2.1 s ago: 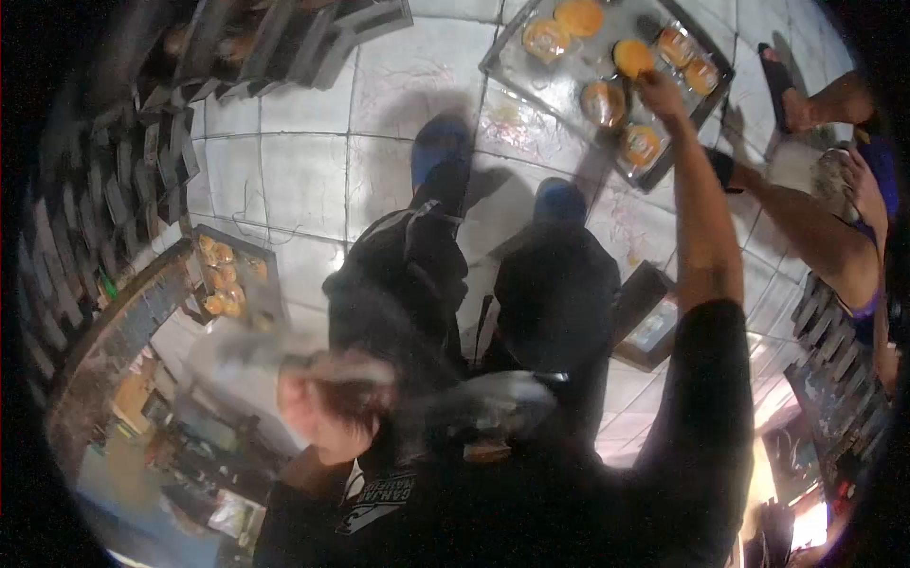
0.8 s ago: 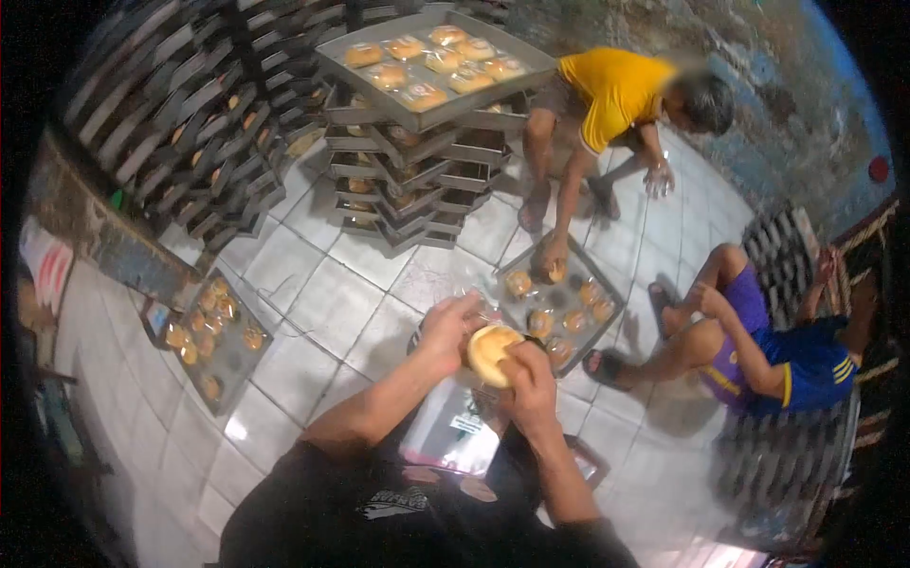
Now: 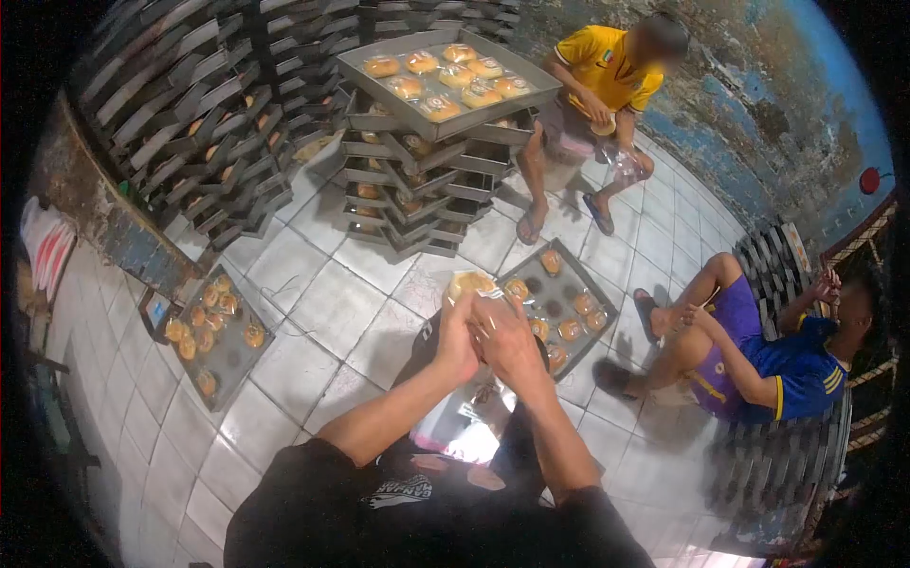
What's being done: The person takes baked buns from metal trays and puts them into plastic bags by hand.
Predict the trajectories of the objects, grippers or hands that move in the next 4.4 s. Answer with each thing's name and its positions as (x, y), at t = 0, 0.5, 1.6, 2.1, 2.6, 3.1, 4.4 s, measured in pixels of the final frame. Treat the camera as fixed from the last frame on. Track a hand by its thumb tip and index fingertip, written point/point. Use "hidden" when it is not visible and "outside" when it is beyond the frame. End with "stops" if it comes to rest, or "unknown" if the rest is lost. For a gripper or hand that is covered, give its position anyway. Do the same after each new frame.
round golden bun: (472, 291) (444, 286) (478, 351) (464, 342) (567, 308) (574, 311) (574, 311)
clear plastic bag: (472, 291) (445, 292) (477, 344) (464, 342) (567, 308) (574, 311) (574, 311)
stack of printed plastic bags: (466, 416) (466, 416) (466, 416) (466, 416) (459, 411) (466, 419) (446, 406)
left hand: (459, 287)/(474, 280) (407, 277)/(448, 272) (464, 294)/(472, 306) (433, 331)/(435, 341) (463, 355)/(452, 345) (475, 386)/(479, 381) (448, 379)/(450, 350)
right hand: (483, 326)/(479, 306) (458, 366)/(469, 368) (497, 313)/(494, 330) (488, 365)/(488, 377) (560, 335)/(585, 321) (576, 392)/(566, 376) (509, 345)/(510, 338)

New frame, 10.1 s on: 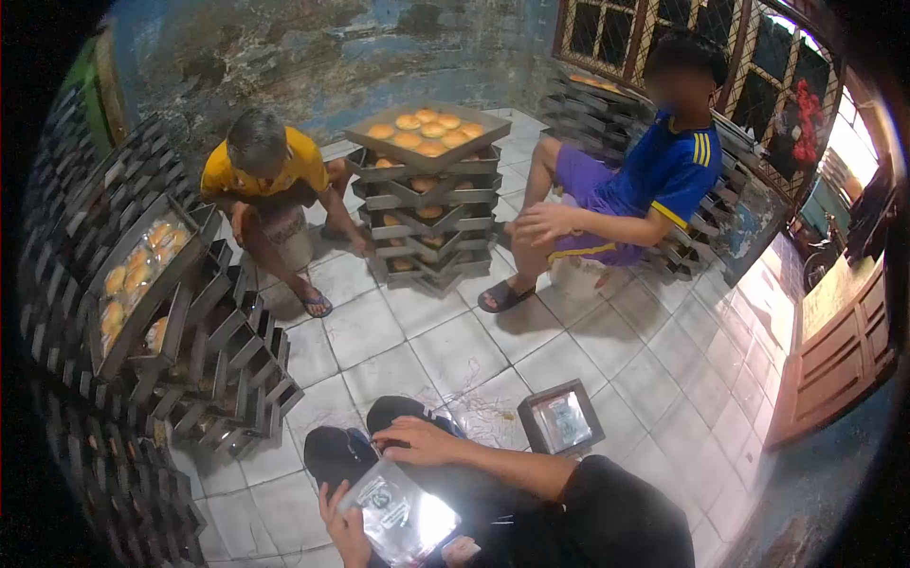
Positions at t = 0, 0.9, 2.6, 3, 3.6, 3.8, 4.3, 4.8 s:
round golden bun: (432, 148) (432, 148) (432, 148) (432, 148) (432, 148) (432, 148) (385, 292) (390, 430)
clear plastic bag: hidden hidden hidden hidden (425, 489) (375, 451) (356, 447) (335, 388)
stack of printed plastic bags: (398, 514) (402, 519) hidden (406, 485) (434, 499) stops
stack of metal bun trays: (428, 199) (428, 199) hidden (389, 284) stops
right hand: (389, 455)/(376, 437) (404, 482)/(388, 468) unknown

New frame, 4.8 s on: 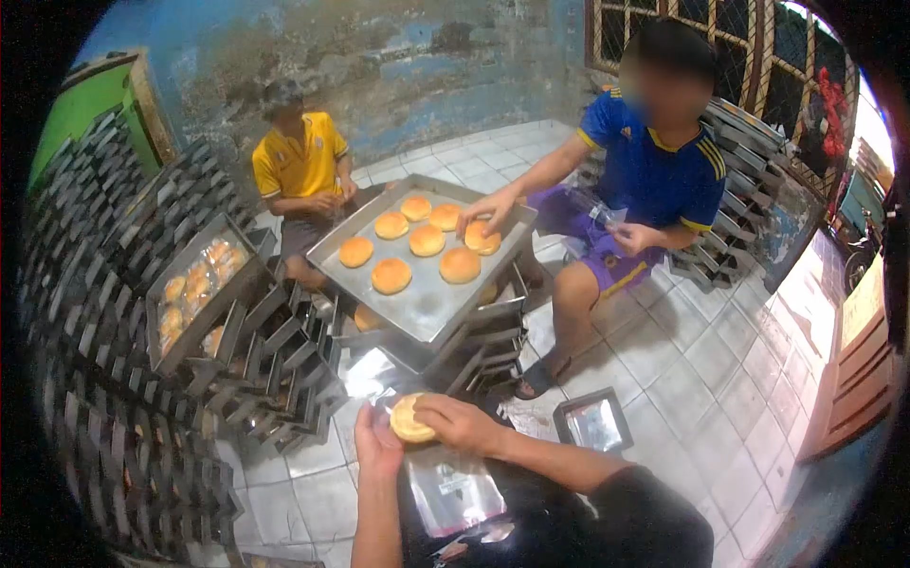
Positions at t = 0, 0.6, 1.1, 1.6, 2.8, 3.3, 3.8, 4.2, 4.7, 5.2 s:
round golden bun: (412, 417) (379, 413) (377, 409) (402, 440) (432, 300) stops
round golden bun: (391, 275) (391, 275) (391, 275) (391, 275) (391, 275) (391, 275) (391, 275) (384, 281) (389, 441) (389, 429)
clear plastic bag: (375, 386) (381, 409) (380, 411) (403, 440) (433, 300) (427, 305) stops
clear plastic bag: hidden hidden hidden hidden hidden (448, 477) (403, 420) (392, 425) (380, 405) (385, 409)
left hand: (365, 403)/(384, 397) (353, 416)/(368, 400) (338, 411)/(360, 392) (357, 432)/(380, 421) (415, 453)/(396, 430) (436, 481)/(439, 472) (387, 441)/(399, 441) (386, 444)/(395, 442) (355, 412)/(370, 410) (364, 427)/(379, 415)
right hand: (425, 439)/(412, 424) (396, 437)/(374, 415) (399, 472)/(393, 466) (402, 419)/(402, 407) (439, 339)/(441, 297) (488, 445)/(479, 436) (391, 277)/(391, 266) (370, 288)/(380, 262) (397, 445)/(382, 421) (402, 456)/(380, 437)

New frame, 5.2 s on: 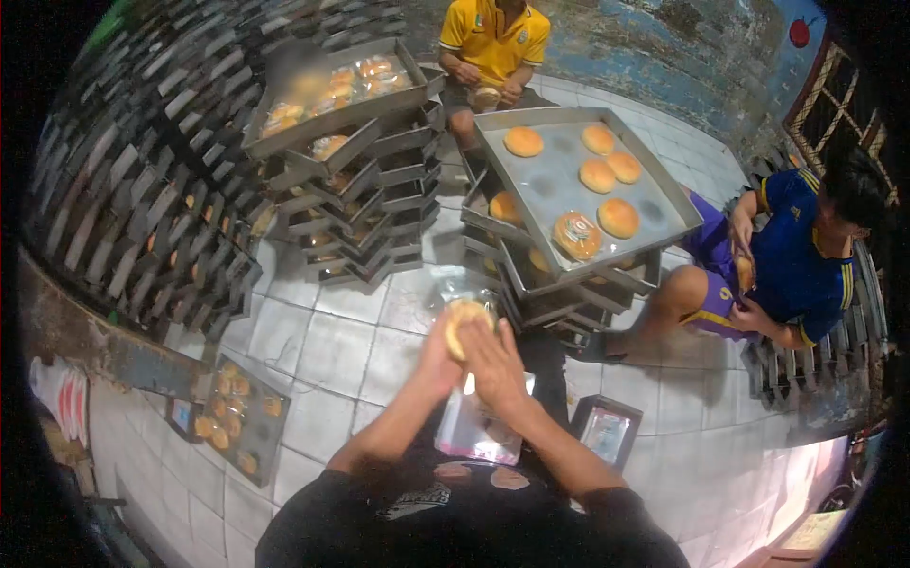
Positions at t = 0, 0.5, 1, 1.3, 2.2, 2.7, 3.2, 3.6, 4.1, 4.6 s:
round golden bun: (466, 327) (461, 288) (477, 340) (484, 343) (546, 279) (543, 176) stops
round golden bun: (617, 217) (617, 217) (617, 217) (617, 217) (617, 217) (617, 217) (618, 219) (624, 209) (486, 331) (449, 315)
clear plastic bag: (464, 301) (465, 288) (481, 338) (487, 339) (547, 279) (543, 176) stops
clear plastic bag: hidden hidden hidden hidden hidden (494, 392) (469, 317) (466, 304) (480, 292) (446, 309)
left hand: (451, 312)/(471, 309) (438, 288)/(466, 279) (427, 313)/(456, 310) (447, 311)/(464, 313) (473, 322)/(469, 302) (478, 402)/(487, 388) (452, 344)/(464, 345) (450, 318)/(462, 319) (464, 303)/(488, 306) (440, 305)/(461, 299)
right hand: (470, 363)/(465, 332) (469, 342)/(462, 319) (471, 365)/(478, 344) (492, 320)/(494, 317) (541, 293)/(554, 258) (524, 403)/(517, 390) (611, 200)/(628, 199) (614, 220)/(630, 197) (493, 351)/(493, 329) (464, 350)/(457, 314)

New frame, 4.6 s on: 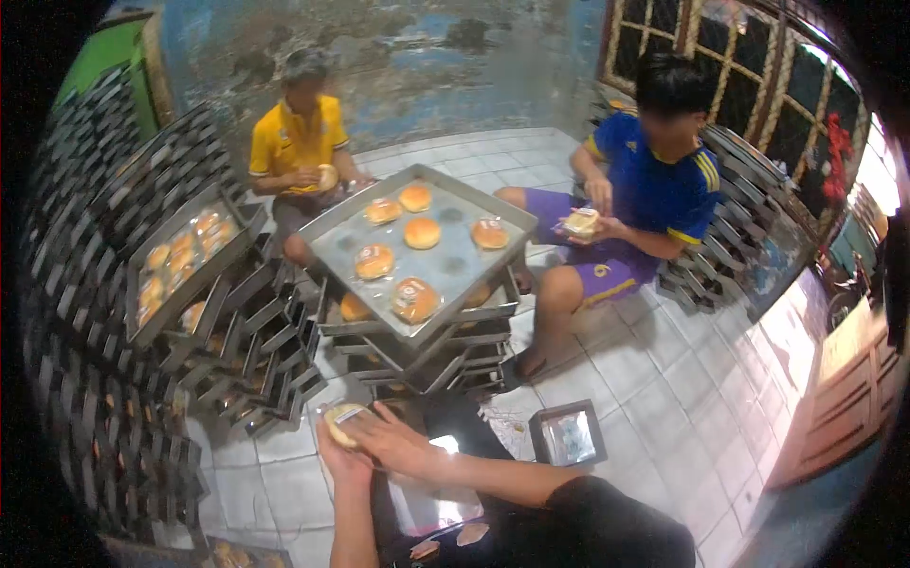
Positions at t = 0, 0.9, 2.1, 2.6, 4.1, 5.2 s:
round golden bun: (347, 423) (386, 437) (442, 265) stops
round golden bun: (421, 233) (421, 233) (421, 233) (421, 233) (380, 420) (331, 419)
clear plastic bag: (344, 419) (390, 433) (444, 265) stops
clear plastic bag: hidden hidden hidden (417, 469) (359, 400) (332, 424)
left hand: (332, 419)/(347, 407) (333, 429)/(347, 418) (403, 460)/(391, 438) (396, 461)/(404, 463) (350, 404)/(373, 400) (302, 425)/(327, 402)
right hand: (370, 447)/(346, 422) (379, 428)/(378, 421) (453, 315)/(460, 280) (463, 405)/(461, 394) (392, 431)/(374, 418) (368, 480)/(369, 474)

